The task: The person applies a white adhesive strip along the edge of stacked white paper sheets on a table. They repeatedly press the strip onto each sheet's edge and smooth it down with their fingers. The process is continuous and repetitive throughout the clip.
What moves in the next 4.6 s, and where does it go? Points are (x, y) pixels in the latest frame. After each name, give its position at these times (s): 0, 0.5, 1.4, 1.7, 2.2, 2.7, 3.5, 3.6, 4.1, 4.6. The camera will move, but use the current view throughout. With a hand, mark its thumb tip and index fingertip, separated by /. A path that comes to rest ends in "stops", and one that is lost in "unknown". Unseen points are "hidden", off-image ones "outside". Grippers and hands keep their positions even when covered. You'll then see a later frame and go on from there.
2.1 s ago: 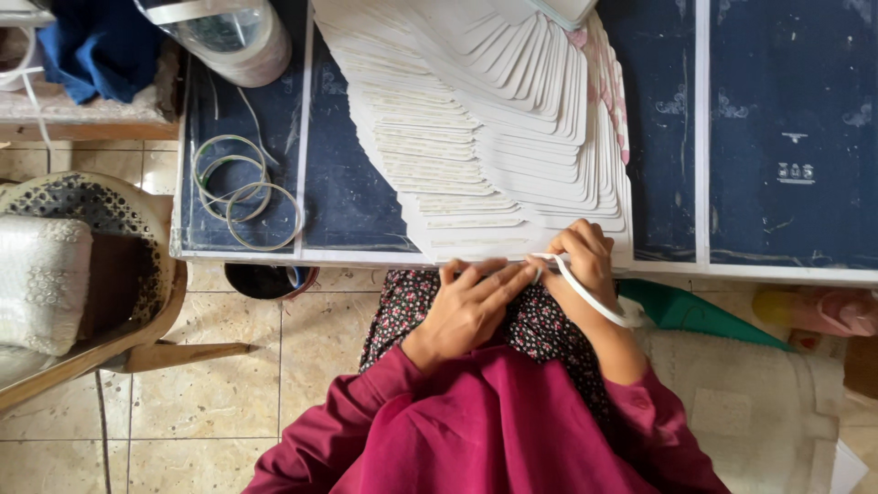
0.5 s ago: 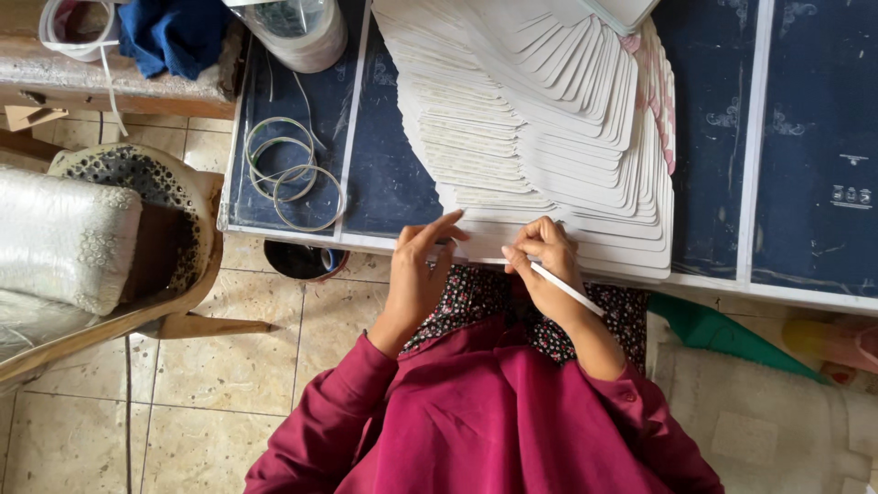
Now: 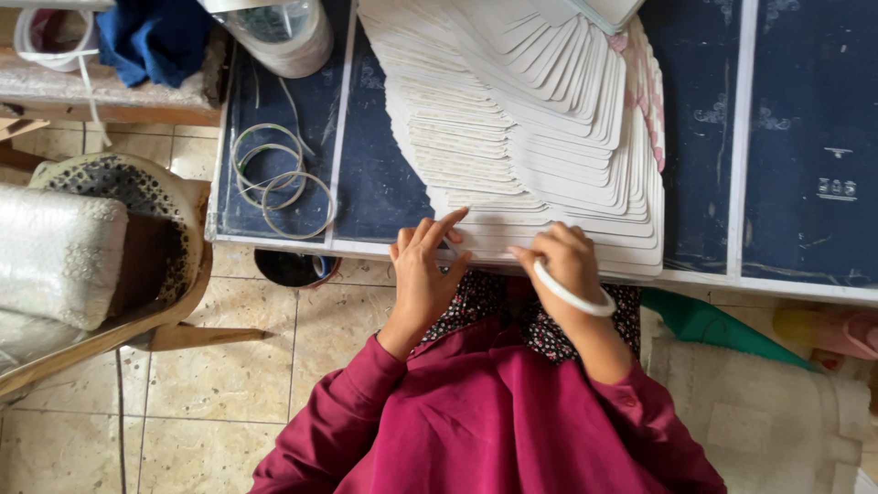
white adhesive tape roll: (572, 290) (618, 296) (627, 301) (613, 325) (556, 283) (625, 290) (615, 308) (615, 303) (623, 306) (588, 296)
left hand: (470, 262)/(465, 212) (528, 284)/(546, 260) (518, 273)/(540, 240) (526, 264)/(549, 237) (446, 249)/(448, 211) (469, 262)/(460, 209) (505, 296)/(526, 276) (505, 297)/(527, 277) (524, 274)/(548, 244) (453, 248)/(468, 216)
right hand: (514, 252)/(536, 262) (552, 251)/(581, 260) (579, 242)/(580, 229) (591, 267)/(581, 277) (493, 242)/(503, 268) (563, 247)/(581, 262) (580, 253)/(574, 264) (579, 248)/(575, 257) (585, 245)/(591, 247) (521, 258)/(523, 276)

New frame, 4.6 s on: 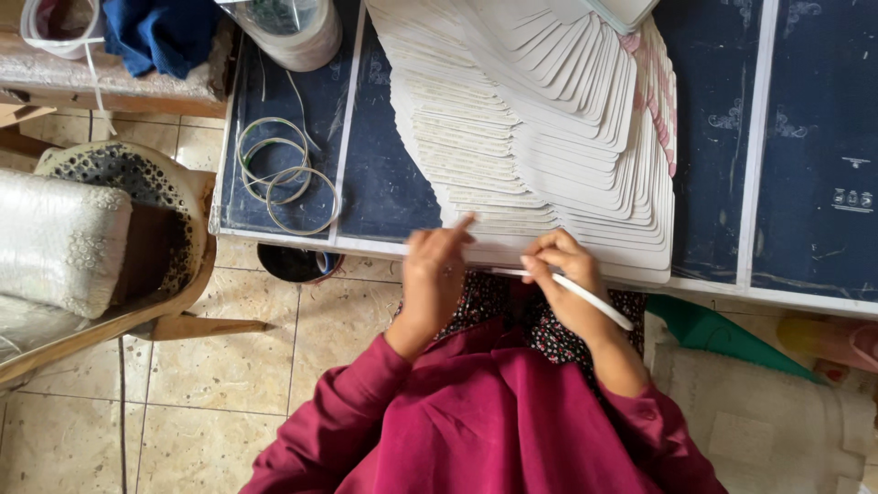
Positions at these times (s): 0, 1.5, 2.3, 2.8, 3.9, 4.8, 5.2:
white adhesive tape roll: (593, 301) (624, 314) (629, 335) (559, 286) (630, 315) (624, 336) (563, 293)
left hand: (457, 248)/(472, 216) (507, 298)/(533, 276) (534, 268)/(555, 239) (456, 253)/(455, 209) (517, 295)/(546, 274) (534, 268)/(557, 243) (444, 246)/(453, 210)
right hand: (525, 260)/(527, 278) (590, 259)/(582, 267) (609, 270)/(597, 290) (493, 245)/(500, 269) (593, 259)/(590, 268) (605, 271)/(592, 282) (501, 253)/(504, 271)

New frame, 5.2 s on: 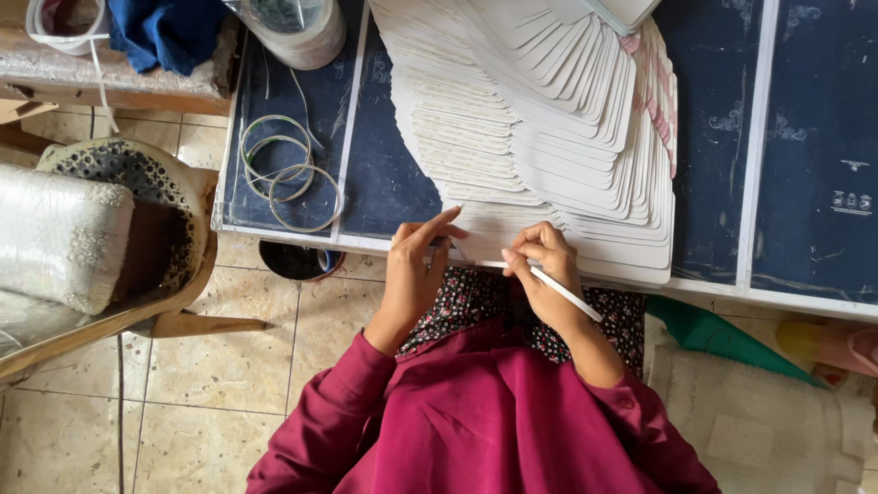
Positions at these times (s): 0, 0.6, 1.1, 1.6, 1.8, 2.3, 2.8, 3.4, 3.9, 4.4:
white adhesive tape roll: (565, 292) (630, 297) (636, 305) (626, 299) (642, 304) (637, 318) (559, 290) (629, 305) (626, 319) (628, 302)
left hand: (447, 245)/(457, 209) (473, 261)/(471, 209) (547, 297)/(571, 273) (519, 299)/(541, 283) (531, 276)/(551, 246) (538, 274)/(551, 250) (463, 257)/(458, 207) (483, 263)/(489, 237) (511, 300)/(541, 276) (521, 298)/(529, 290)
right hand: (504, 252)/(507, 271) (566, 252)/(586, 267) (584, 267)/(596, 270) (593, 242)/(587, 248) (593, 246)/(587, 242) (598, 251)/(596, 271) (499, 247)/(504, 270) (566, 259)/(592, 272) (594, 265)/(585, 271) (590, 241)/(587, 252)

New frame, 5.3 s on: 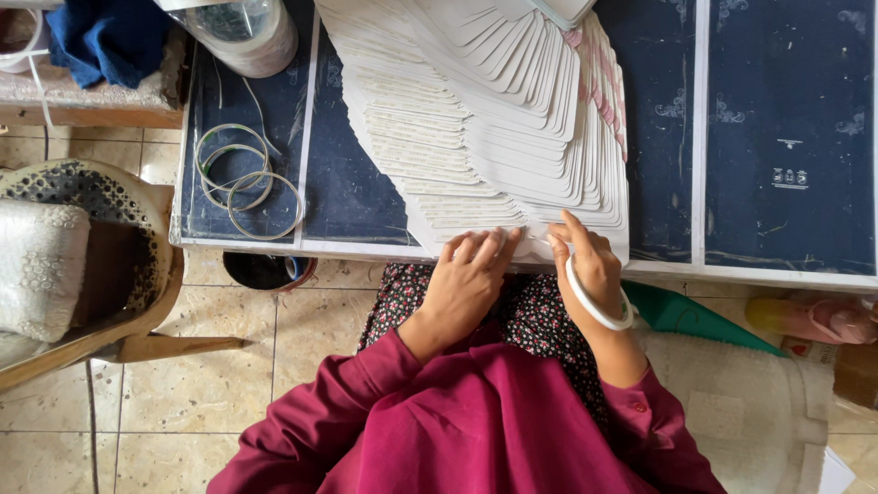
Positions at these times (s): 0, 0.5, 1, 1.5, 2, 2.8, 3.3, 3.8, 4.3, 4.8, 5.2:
white adhesive tape roll: (598, 294) (596, 287) (522, 277) (589, 280) (599, 294) (598, 292) (564, 286) (515, 281) (588, 286) (587, 302) (591, 286)
left hand: (499, 277)/(518, 233) (471, 260)/(496, 242) (435, 256)/(420, 203) (440, 250)/(436, 214) (491, 292)/(514, 269) (500, 272)/(518, 237) (436, 249)/(452, 222) (438, 255)/(425, 205) (447, 258)/(462, 242) (476, 293)/(502, 268) (495, 287)/(508, 273)
right hand: (555, 237)/(560, 218) (529, 245)/(533, 267) (462, 237)/(469, 258) (528, 242)/(547, 254) (556, 251)/(556, 253) (557, 235)/(561, 239) (497, 253)/(501, 268) (458, 239)/(469, 259) (524, 245)/(548, 257) (554, 250)/(546, 253) (544, 241)/(538, 244)

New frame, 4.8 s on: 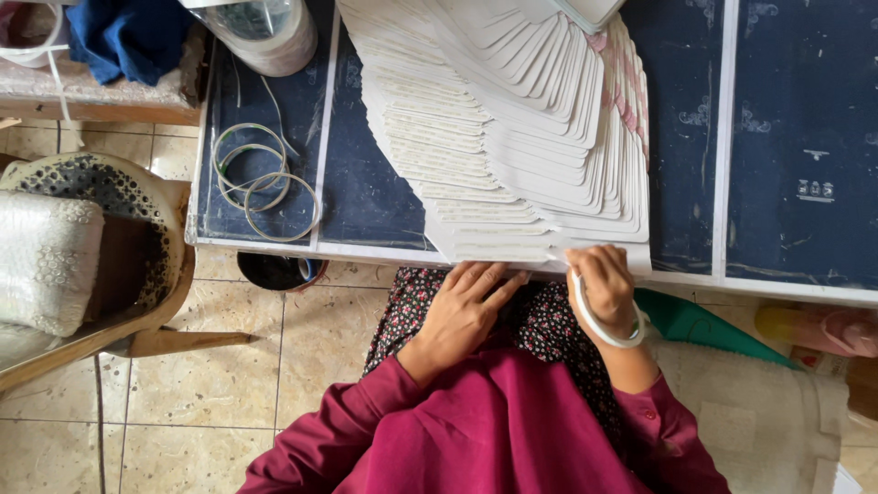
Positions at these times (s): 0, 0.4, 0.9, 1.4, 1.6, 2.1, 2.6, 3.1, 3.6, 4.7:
white adhesive tape roll: (608, 312) (613, 296) (604, 325) (546, 286) (542, 287) (606, 295) (608, 309) (626, 294) (629, 304) (608, 295)
left hand: (495, 300)/(523, 275) (516, 294)/(529, 281) (518, 273)/(536, 245) (434, 253)/(438, 213) (454, 259)/(445, 211) (471, 263)/(475, 236) (503, 297)/(528, 272) (512, 279)/(530, 246) (515, 268)/(533, 238) (479, 262)/(488, 247)
right hand: (575, 258)/(567, 261) (565, 248)/(559, 251) (570, 264)/(568, 281) (484, 249)/(489, 269) (482, 245)/(491, 268) (547, 253)/(574, 265) (576, 258)/(569, 264) (576, 240)/(566, 236) (575, 247)/(572, 267) (550, 248)/(574, 262)

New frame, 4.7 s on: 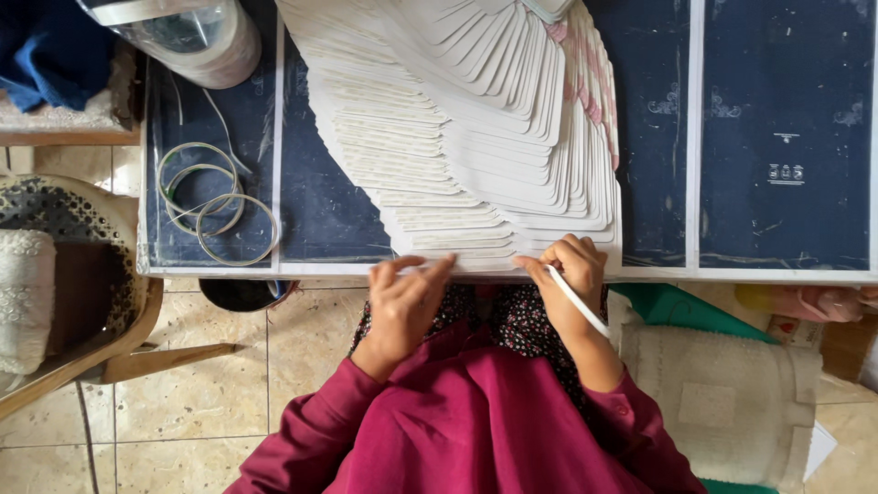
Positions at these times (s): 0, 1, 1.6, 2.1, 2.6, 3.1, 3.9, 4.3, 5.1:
white adhesive tape roll: (579, 301) (587, 298) (590, 322) (511, 298) (583, 299) (587, 313) (581, 315) (555, 302) (584, 301)
left hand: (445, 277)/(453, 262) (480, 299)/(493, 280) (480, 285)/(498, 253) (416, 273)/(405, 228) (424, 270)/(423, 240) (475, 307)/(497, 283) (483, 288)/(503, 256) (412, 268)/(429, 238) (426, 275)/(416, 234)
right hand: (519, 255)/(544, 268) (529, 257)/(531, 254) (549, 257)/(549, 284) (446, 260)/(455, 281) (519, 259)/(544, 270) (545, 263)/(544, 273) (539, 255)/(545, 262) (486, 275)/(487, 287) (519, 261)/(538, 273)

